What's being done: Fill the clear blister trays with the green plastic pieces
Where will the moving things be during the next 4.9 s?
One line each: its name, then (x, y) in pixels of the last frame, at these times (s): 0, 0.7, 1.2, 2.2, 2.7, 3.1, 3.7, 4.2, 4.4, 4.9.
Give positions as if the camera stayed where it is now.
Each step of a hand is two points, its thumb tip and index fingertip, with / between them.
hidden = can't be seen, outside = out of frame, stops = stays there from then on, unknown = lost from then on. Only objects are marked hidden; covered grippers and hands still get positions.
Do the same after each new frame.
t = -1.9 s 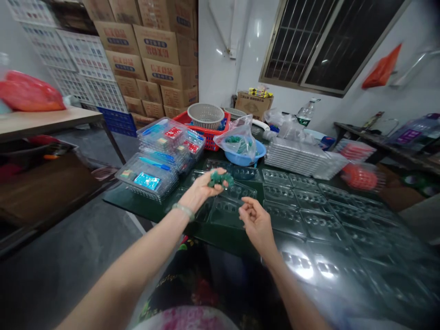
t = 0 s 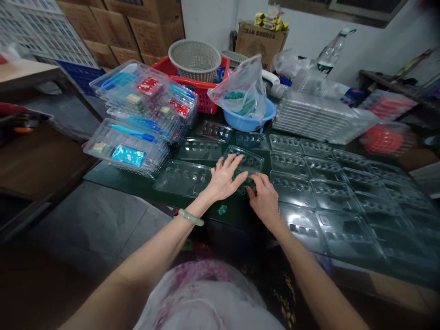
handful of green plastic pieces: (242, 182) (236, 189) stops
small green plastic piece: (223, 210) (220, 209) (226, 207) (233, 234) (227, 218) (221, 211) (220, 214) (222, 218) (222, 217) (228, 220)
left hand: (245, 175)/(245, 157) (222, 212)/(224, 212) (228, 209)/(227, 209) (232, 230)/(231, 234) (229, 226)/(225, 222) (219, 218)/(222, 217) (218, 221)/(218, 217) (216, 217)/(222, 211) (219, 217)/(222, 211) (227, 217)/(232, 214)
right hand: (251, 187)/(248, 179) (249, 205)/(245, 208) (226, 215)/(226, 210) (238, 241)/(238, 234) (232, 226)/(229, 227) (227, 218)/(222, 221) (226, 219)/(222, 221) (228, 221)/(223, 223) (228, 221)/(224, 218) (233, 220)/(234, 224)

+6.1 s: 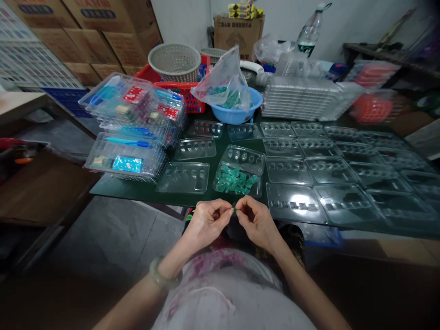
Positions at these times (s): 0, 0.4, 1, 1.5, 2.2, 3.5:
small green plastic piece: (234, 208) (235, 209) (242, 205) (240, 208) (244, 213) (244, 209)
left hand: (234, 211)/(235, 215) (232, 204)/(234, 208) (240, 209)/(243, 204) (238, 207)/(237, 207) (243, 209)/(244, 211) (239, 205)/(238, 210)
right hand: (239, 212)/(239, 214) (241, 214)/(238, 204) (243, 213)/(242, 201) (242, 214)/(238, 210) (251, 214)/(249, 218) (250, 205)/(257, 201)

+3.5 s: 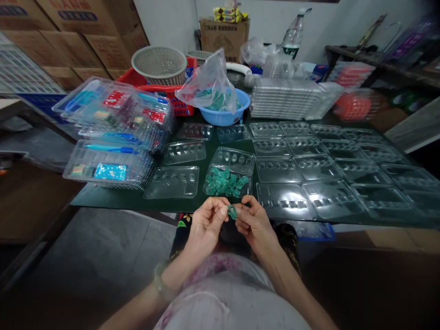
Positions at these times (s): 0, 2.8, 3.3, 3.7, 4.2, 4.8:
small green plastic piece: (232, 212) (180, 130) stops
small green plastic piece: hidden hidden hidden hidden (221, 161) (202, 169)
left hand: (227, 208)/(226, 214) (141, 203)/(141, 199) (140, 199)/(135, 193) (196, 189)/(198, 184) (217, 165)/(219, 161) (202, 163)/(203, 164)
right hand: (238, 207)/(246, 203) (179, 130)/(183, 130) (182, 126)/(181, 121) (230, 173)/(221, 170) (227, 164)/(225, 161) (210, 174)/(201, 170)

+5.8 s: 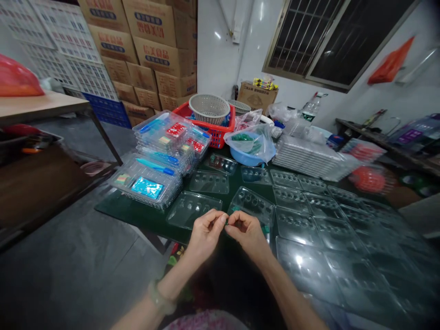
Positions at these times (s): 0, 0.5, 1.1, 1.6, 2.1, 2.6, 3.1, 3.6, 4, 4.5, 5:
small green plastic piece: (227, 221) (222, 223) (226, 226) (215, 216) (211, 218) (221, 168) (216, 158) (216, 158) (214, 161) (220, 161) (220, 161)
left hand: (227, 218)/(230, 223) (224, 227)/(221, 228) (225, 227)/(218, 236) (215, 212)/(210, 223) (211, 208)/(212, 207) (197, 197)/(196, 194) (188, 209)/(189, 206) (189, 211)/(191, 206) (191, 213)/(193, 210) (197, 216)/(199, 211) (235, 235)/(237, 224)
right hand: (228, 226)/(231, 227) (225, 225)/(229, 226) (228, 226)/(236, 227) (221, 227)/(217, 215) (215, 220)/(210, 215) (221, 169)/(222, 167) (216, 157)/(217, 158) (217, 159)/(216, 159) (216, 160)/(215, 162) (234, 182)/(230, 181) (249, 232)/(247, 224)

